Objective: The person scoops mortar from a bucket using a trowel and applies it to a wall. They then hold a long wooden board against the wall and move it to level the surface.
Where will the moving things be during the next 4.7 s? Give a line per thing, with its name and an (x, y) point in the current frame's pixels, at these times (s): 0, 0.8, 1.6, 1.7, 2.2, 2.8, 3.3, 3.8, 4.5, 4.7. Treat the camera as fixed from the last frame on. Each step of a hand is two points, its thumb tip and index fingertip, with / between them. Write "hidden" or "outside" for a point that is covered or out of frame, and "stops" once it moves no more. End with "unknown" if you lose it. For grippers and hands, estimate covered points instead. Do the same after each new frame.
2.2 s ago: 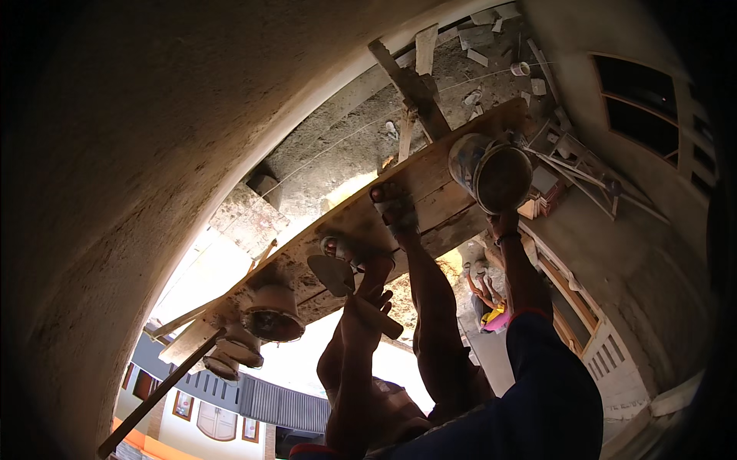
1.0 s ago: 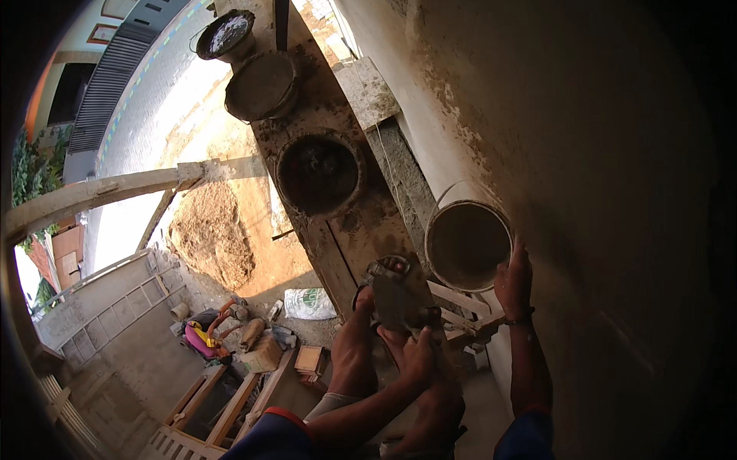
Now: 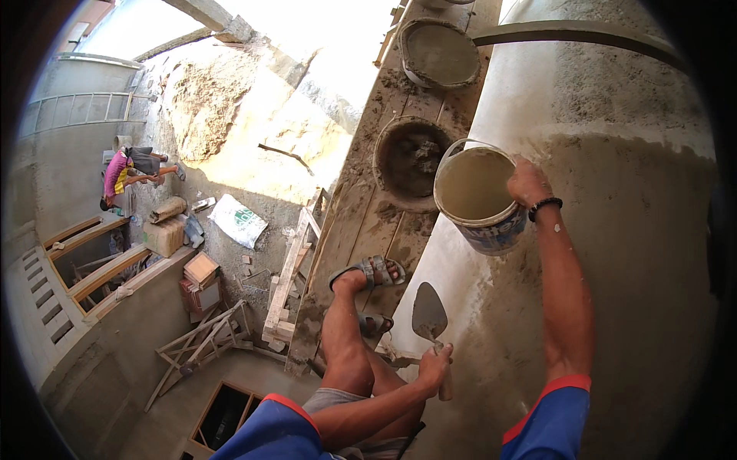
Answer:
pointed steel trowel with wooden handle: (434, 333) (431, 332) (398, 323) (399, 323) (403, 331) (411, 334) (450, 333) (450, 320) (475, 297) (479, 288)
white and blue plastic paint pail: (481, 197) (483, 207) (436, 361) (417, 369) (339, 380) hidden hidden (372, 377) hidden hidden
dark mortar-crusted bucket, partly full: (413, 162) (413, 162) (413, 162) (413, 162) (413, 162) (413, 162) (413, 162) (413, 162) (420, 166) (432, 168)
left hand: (449, 345)/(445, 352) (448, 346)/(443, 354) (411, 337)/(407, 341) (411, 338)/(406, 340) (407, 343)/(401, 350) (418, 351)/(409, 355) (459, 363)/(444, 355) (383, 187)/(367, 185) (380, 169)/(383, 170) (392, 172)/(394, 172)
right hand: (515, 174)/(513, 159) (522, 195)/(519, 182) (456, 380)/(467, 364) (438, 386)/(447, 370) (355, 391)/(348, 382) (349, 382)/(352, 367) (446, 361)/(443, 348) (440, 345)/(448, 336) (462, 323)/(474, 313) (469, 315)/(482, 305)

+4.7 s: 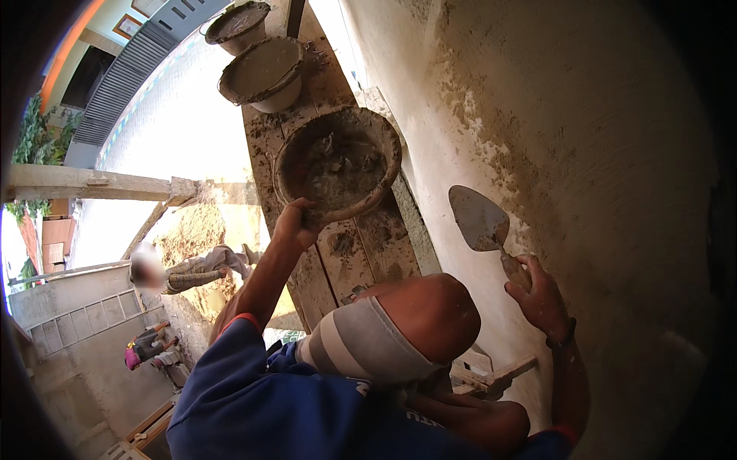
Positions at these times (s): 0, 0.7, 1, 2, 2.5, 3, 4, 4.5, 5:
pointed steel trowel with wooden handle: (496, 243) (422, 254) (390, 252) (445, 232) (400, 120) (391, 159) (394, 205) (412, 174) (418, 219)
dark mortar-crusted bucket, partly full: (337, 164) (340, 146) (340, 148) (340, 148) (341, 146) (361, 199) (376, 191) (379, 198) (386, 196)
left hand: (307, 203)/(310, 201) (303, 182)/(316, 186) (344, 260)/(322, 233) (295, 201)/(284, 201) (321, 180)/(326, 177) (331, 235)/(334, 221) (342, 225)/(345, 208) (346, 234)/(347, 213) (349, 229)/(351, 204)
right hand: (510, 286)/(519, 259) (431, 285)/(438, 265) (399, 285)/(405, 261) (464, 277)/(461, 252) (429, 177)/(417, 138) (416, 180)/(413, 173) (415, 229)/(413, 221) (428, 198)/(429, 191) (432, 238)/(429, 219)

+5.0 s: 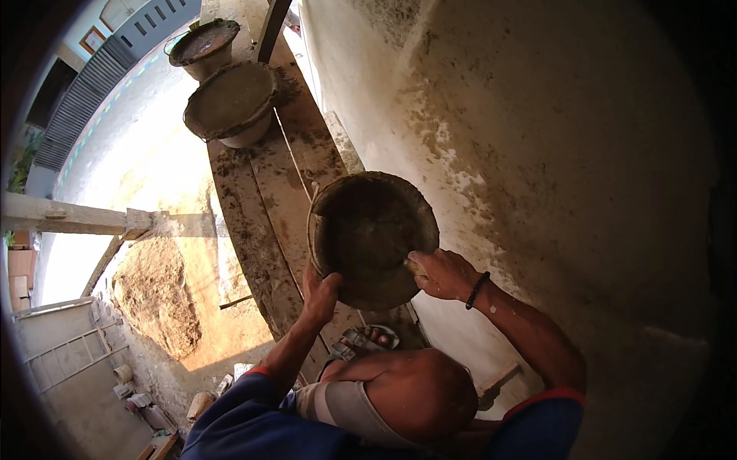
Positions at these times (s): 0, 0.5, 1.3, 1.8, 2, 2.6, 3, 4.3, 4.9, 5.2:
pointed steel trowel with wooden handle: (405, 260) (425, 208) (389, 244) hidden hidden hidden (407, 224) (396, 250) (404, 211) (397, 235)
dark mortar-crusted bucket, partly full: (373, 240) (366, 238) (362, 229) (417, 205) (360, 196) (370, 222) (375, 241) (368, 237) (368, 235) (374, 237)
left hand: (338, 278)/(337, 250) (330, 276)/(320, 246) (332, 262)/(335, 249) (345, 244)/(355, 242) (338, 242)/(348, 237) (345, 249)/(352, 235) (336, 276)/(335, 251) (329, 265)/(326, 238) (327, 266)/(325, 239) (334, 267)/(331, 237)
right hand: (422, 277)/(416, 259) (450, 237)/(453, 236) (414, 266)/(415, 257) (402, 220)/(404, 215) (394, 234)/(392, 228) (402, 289)/(405, 292) (419, 249)/(424, 248) (413, 278)/(417, 276) (418, 239)/(424, 240) (407, 262)/(411, 263)

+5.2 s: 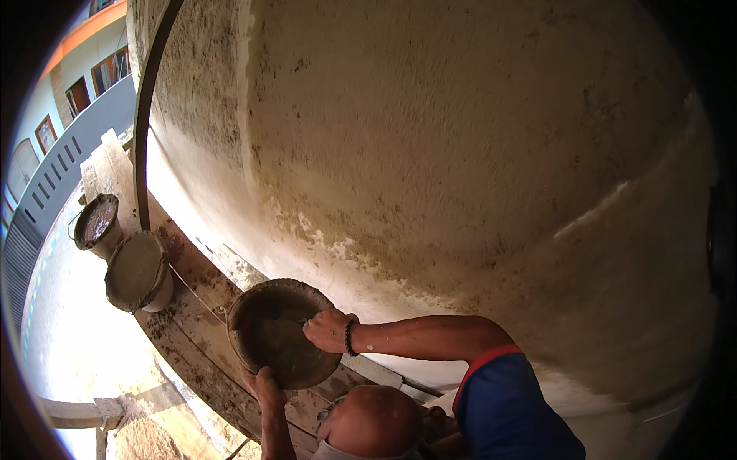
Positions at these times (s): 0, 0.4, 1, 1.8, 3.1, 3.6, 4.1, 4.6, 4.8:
pointed steel trowel with wooden handle: (302, 323) (317, 349) (296, 304) (317, 359) (315, 327) (315, 325) (315, 322) (315, 319) (293, 311)
dark mortar-crusted bucket, partly full: (286, 333) (289, 334) (293, 334) (291, 339) (293, 320) (290, 312) (284, 311) (299, 335) (282, 342)
right hand: (321, 338)/(326, 337) (338, 354)/(336, 349) (312, 313)/(313, 309) (323, 365)/(329, 367) (340, 337)/(335, 330) (309, 321)/(312, 319) (307, 342)/(312, 335) (327, 331)/(330, 327) (315, 326)/(317, 317)

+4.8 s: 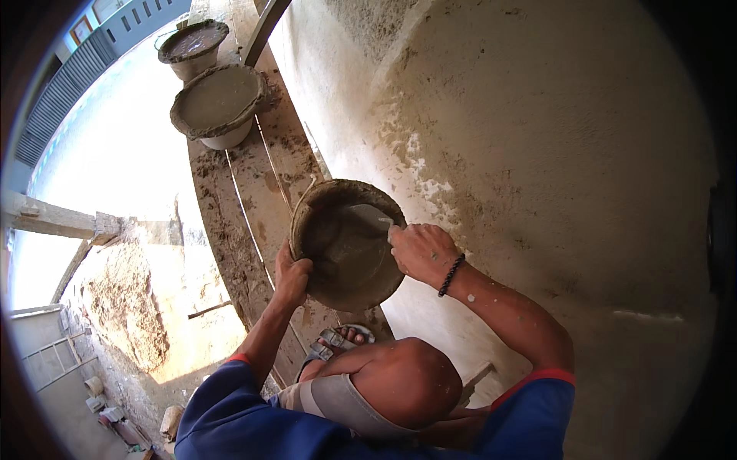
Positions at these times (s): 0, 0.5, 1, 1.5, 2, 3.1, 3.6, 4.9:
pointed steel trowel with wooden handle: (383, 222) (367, 253) (377, 261) (375, 254) (373, 260) (384, 235) (408, 264) (402, 249)
left hand: (308, 266)/(308, 235) (314, 265)/(315, 234) (317, 264)/(317, 235) (316, 266)/(313, 237) (314, 267)/(311, 238) (322, 273)/(315, 244) (315, 281)/(308, 252) (320, 280)/(310, 253)
right hand: (397, 248)/(403, 241) (391, 279)/(394, 277) (389, 275)/(389, 273) (386, 271)/(386, 271) (384, 273)/(385, 275) (393, 256)/(392, 255) (420, 308)/(425, 295) (418, 278)/(421, 268)

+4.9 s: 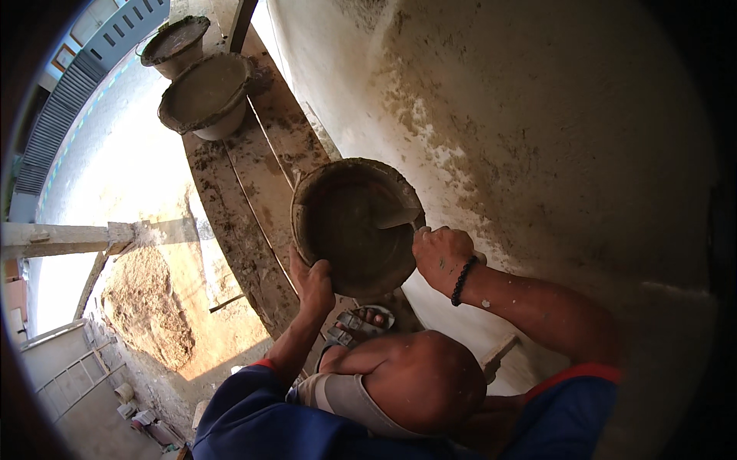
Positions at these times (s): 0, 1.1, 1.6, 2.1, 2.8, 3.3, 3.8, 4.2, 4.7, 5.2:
pointed steel trowel with wooden handle: (410, 221) (406, 242) (391, 220) (380, 262) (382, 229) (380, 241) (374, 198) (379, 251) (380, 211) (387, 208)
right hand: (430, 251)/(433, 240) (435, 260)/(434, 253) (407, 243)/(409, 240) (387, 274)/(395, 275) (398, 249)/(396, 241) (397, 256)/(399, 252) (394, 230)/(396, 225) (395, 260)/(397, 259) (397, 244)/(400, 242) (402, 234)/(403, 231)

